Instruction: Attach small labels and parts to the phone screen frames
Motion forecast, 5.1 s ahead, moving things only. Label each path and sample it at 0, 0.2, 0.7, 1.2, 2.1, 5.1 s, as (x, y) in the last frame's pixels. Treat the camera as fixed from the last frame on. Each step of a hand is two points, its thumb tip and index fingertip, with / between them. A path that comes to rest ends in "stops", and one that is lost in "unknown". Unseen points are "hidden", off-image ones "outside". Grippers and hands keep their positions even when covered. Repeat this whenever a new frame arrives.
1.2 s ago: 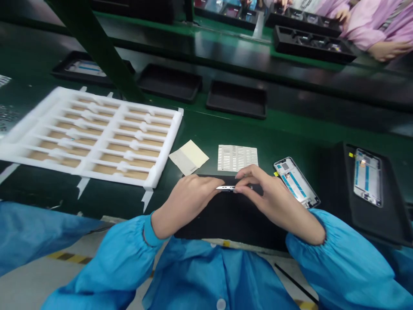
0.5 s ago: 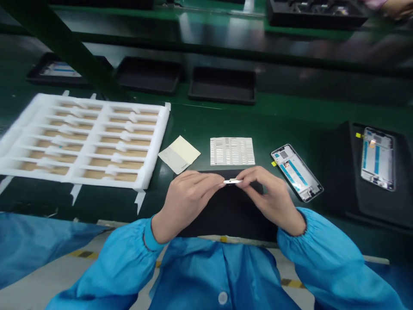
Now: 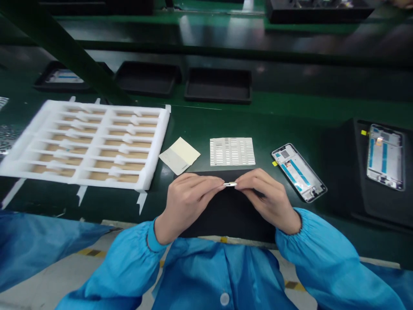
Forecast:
phone screen frame with blue strips: (229, 184) (230, 186) (218, 184) (212, 186) (206, 184) hidden
left hand: (220, 187)/(223, 186) (223, 187)/(224, 187) (214, 184)/(225, 181) (220, 172)/(223, 173) (208, 182)/(218, 179) (169, 181)/(175, 173)
right hand: (243, 186)/(235, 190) (243, 188)/(234, 189) (236, 175)/(229, 172) (213, 143)/(210, 146) (232, 173)/(232, 166) (364, 161)/(396, 156)

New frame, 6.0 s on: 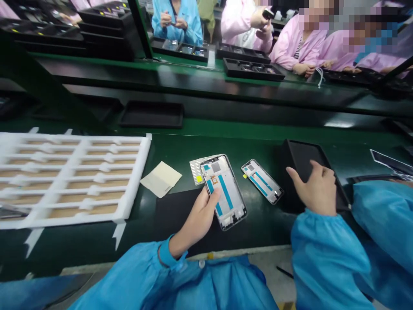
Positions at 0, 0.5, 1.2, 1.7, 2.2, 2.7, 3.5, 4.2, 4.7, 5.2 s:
phone screen frame with blue strips: (223, 191) (201, 207) (205, 204) (206, 204) (206, 205) (205, 203) (184, 216) (185, 215) (181, 213) (164, 228)
black plastic tray: (315, 172) (225, 110) (163, 125) stops
left hand: (221, 188)/(224, 182) (205, 202)/(198, 212) (213, 197)/(210, 196) (213, 197)/(211, 196) (213, 198)/(208, 198) (206, 204)/(202, 206) (179, 216)/(186, 212) (178, 215)/(184, 214) (181, 217)/(188, 211) (169, 214)/(175, 209)
right hand: (288, 172)/(304, 167) (233, 127)/(234, 126) (220, 155)/(219, 158) (217, 155)/(217, 158) (217, 156)/(220, 158) (213, 166)/(222, 161) (196, 210)/(196, 213) (201, 217)/(186, 211) (194, 192)/(189, 190) (166, 191)/(167, 195)

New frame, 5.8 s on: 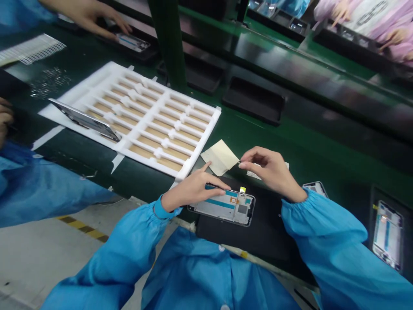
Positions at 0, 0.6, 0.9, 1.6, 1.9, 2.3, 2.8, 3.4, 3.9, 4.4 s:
phone screen frame with blue strips: (221, 204) (232, 199) (232, 199) (236, 208) (245, 208) (248, 208) (246, 208) (245, 207) stops
pale yellow sticker sheet: (220, 158) (224, 142) (211, 148) (214, 159) stops
left hand: (226, 193)/(232, 191) (233, 191)/(242, 185) (236, 196)/(242, 189) (236, 199)/(241, 202) (242, 211)/(244, 210) (250, 213)/(248, 211) (246, 214)/(247, 211) (243, 216)/(240, 216) (236, 211)/(238, 218) (244, 217)/(256, 205)
right hand: (238, 164)/(243, 163) (253, 199)/(254, 195) (247, 197)/(247, 196) (262, 212)/(266, 215) (271, 217)/(274, 227) (269, 219)/(264, 223) (266, 218)/(263, 215) (270, 219)/(263, 221) (271, 220)/(261, 218) (265, 220)/(254, 212)

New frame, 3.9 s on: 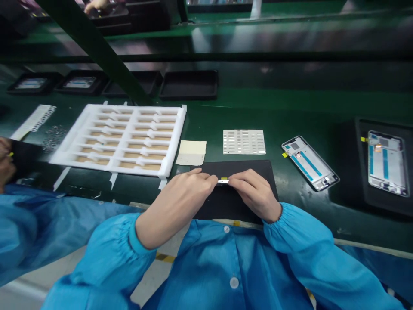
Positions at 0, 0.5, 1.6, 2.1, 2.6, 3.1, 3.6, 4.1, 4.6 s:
phone screen frame with blue strips: (221, 182) (218, 183) (100, 168) hidden hidden hidden hidden (80, 153) (80, 153)
phone screen frame with blue strips: (388, 164) (388, 164) (388, 164) (388, 164) outside outside outside outside (253, 163)
left hand: (202, 186)/(207, 191) (209, 188)/(215, 175) (60, 160)/(72, 159) unknown

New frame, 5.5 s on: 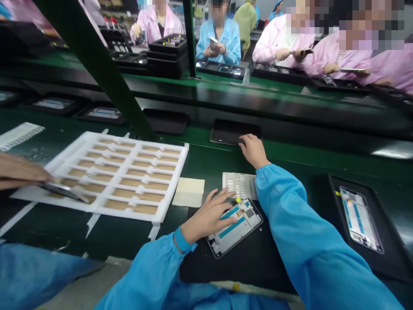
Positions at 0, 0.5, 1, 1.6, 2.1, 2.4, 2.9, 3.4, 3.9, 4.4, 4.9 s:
phone screen frame with blue strips: (234, 227) (236, 229) (235, 229) (234, 225) (244, 226) (247, 226) (245, 224) (244, 219) (232, 218) (231, 219) (239, 216)
black plastic tray: (236, 133) (228, 137) stops
left hand: (239, 222)/(236, 213) (240, 220)/(237, 215) (240, 221)/(237, 215) (228, 223)/(235, 222) (241, 231)/(245, 228) (238, 230)/(243, 227) (243, 228)/(244, 226) (230, 223)/(243, 220) (242, 206)/(246, 207) (240, 206)/(244, 207) (241, 213)/(248, 210)
right hand: (241, 144)/(238, 141) (256, 176)/(254, 180) (263, 168)/(263, 172) (252, 231)/(254, 230) (255, 231)/(258, 229) (261, 229)/(259, 232) (264, 228)/(250, 227) (267, 214)/(258, 212) (252, 178)/(250, 181) (254, 175)/(255, 178) (265, 192)/(272, 189)

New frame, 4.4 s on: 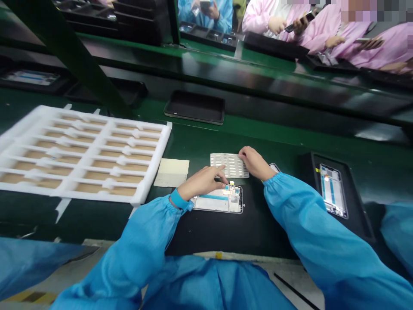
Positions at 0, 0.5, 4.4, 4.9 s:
phone screen frame with blue strips: (333, 190) (333, 190) (334, 184) (290, 196)
right hand: (241, 156)/(241, 159) (248, 169)/(255, 166) (320, 187)/(347, 178) (282, 212)/(307, 189)

